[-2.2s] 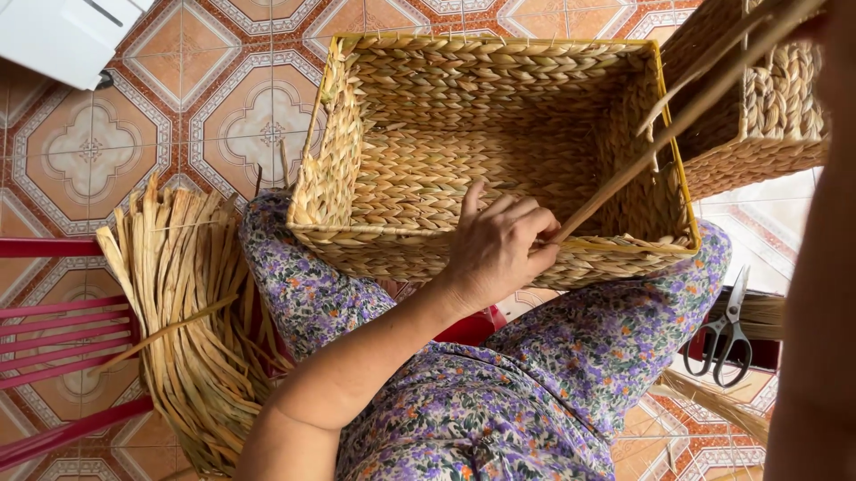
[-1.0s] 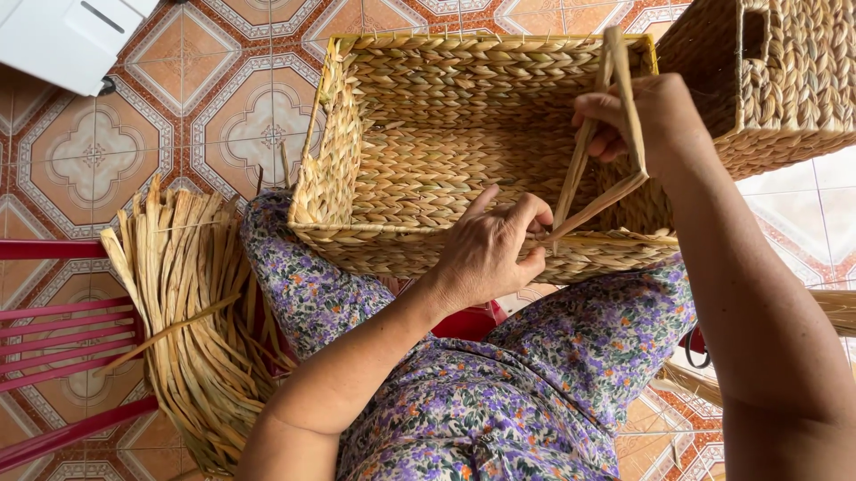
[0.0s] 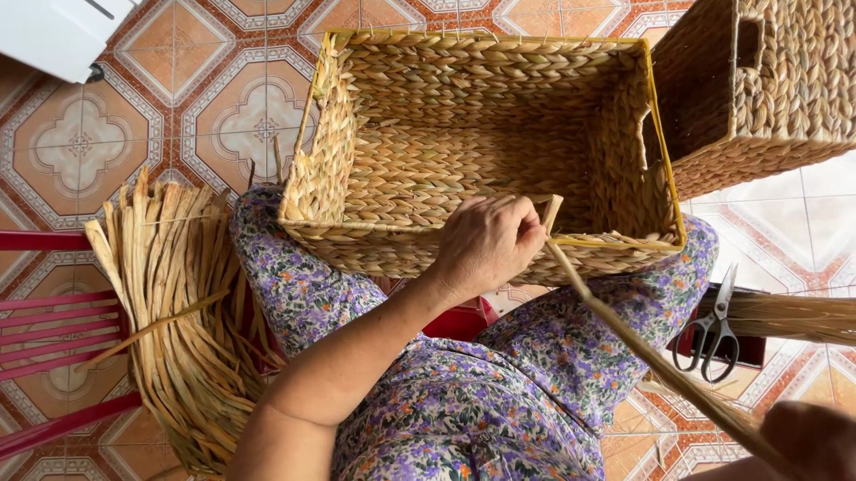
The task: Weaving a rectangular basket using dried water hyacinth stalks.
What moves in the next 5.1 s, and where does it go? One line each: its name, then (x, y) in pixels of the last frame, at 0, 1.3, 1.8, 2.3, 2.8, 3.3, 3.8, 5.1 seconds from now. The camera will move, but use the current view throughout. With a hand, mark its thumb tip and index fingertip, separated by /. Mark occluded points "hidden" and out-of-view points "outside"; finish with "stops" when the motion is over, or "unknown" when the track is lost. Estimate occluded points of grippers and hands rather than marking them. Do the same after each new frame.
rectangular woven basket with yellow rim: (481, 155) (479, 166) (468, 156) (462, 148) (462, 147) (463, 150) (459, 149) (450, 147)
single dried water hyacinth stalk: (649, 354) (708, 305) (599, 103) (641, 110) (611, 130) (585, 132) (535, 201) (589, 314)
left hand: (541, 228)/(527, 234) (517, 240)/(543, 234) (512, 251)/(517, 244) (527, 236)/(514, 234) (528, 240)/(520, 230) (526, 241)/(515, 226) (518, 225)/(516, 228) (514, 227)/(507, 220)

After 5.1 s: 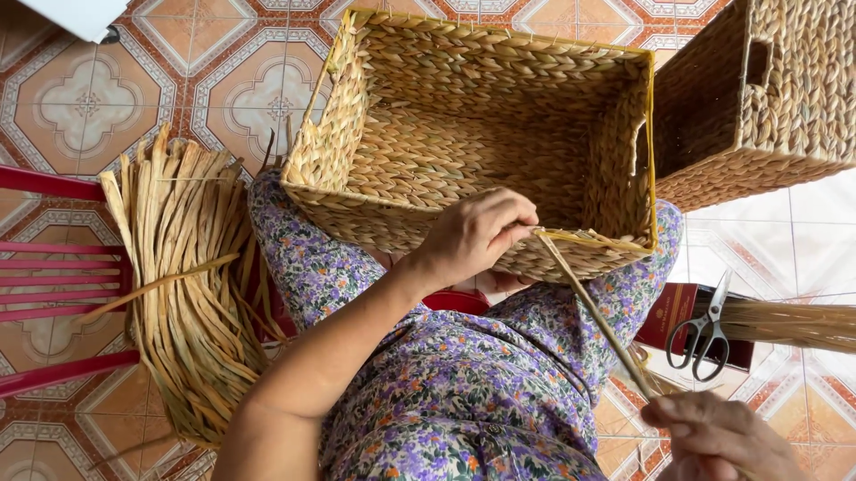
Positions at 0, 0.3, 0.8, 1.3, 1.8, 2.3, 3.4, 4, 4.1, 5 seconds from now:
single dried water hyacinth stalk: (598, 318) (565, 331) (636, 119) (662, 132) (613, 127) (560, 188) (643, 336) (651, 239) (631, 172) (655, 145)
left hand: (532, 228)/(525, 220) (528, 231)/(538, 226) (552, 235)/(537, 232) (550, 226)/(536, 226) (538, 237)/(533, 222) (550, 229)/(540, 222) (549, 229)/(535, 217) (542, 233)/(550, 232) (558, 246)/(546, 236) (570, 249)/(558, 231)
right hand: (712, 452)/(684, 435) (610, 466)/(610, 451) outside/(787, 36) unknown

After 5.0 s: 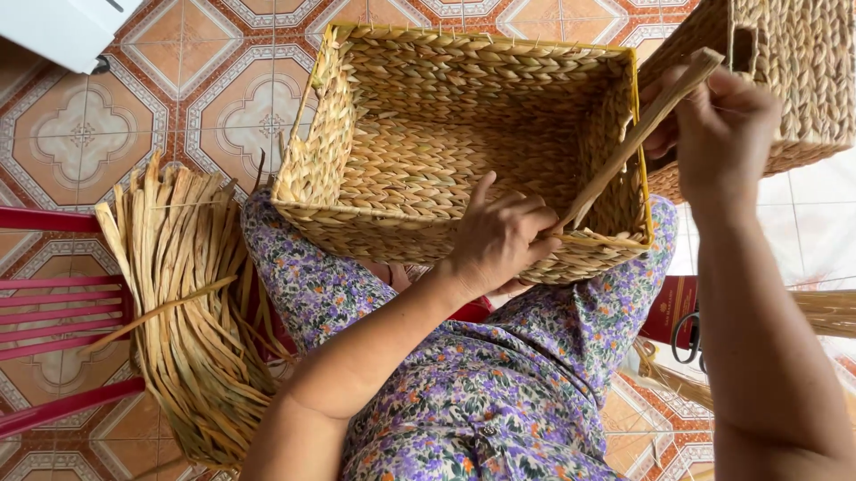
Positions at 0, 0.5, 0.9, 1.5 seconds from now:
single dried water hyacinth stalk: (635, 136) (596, 141) (554, 210) (621, 355)
left hand: (560, 245)/(547, 228) (549, 246)/(537, 227) (545, 231)/(535, 233) (536, 224)/(526, 229)
right hand: (689, 65)/(661, 96) (606, 110)/(593, 130) (608, 217)/(604, 191) (607, 340)/(609, 319)

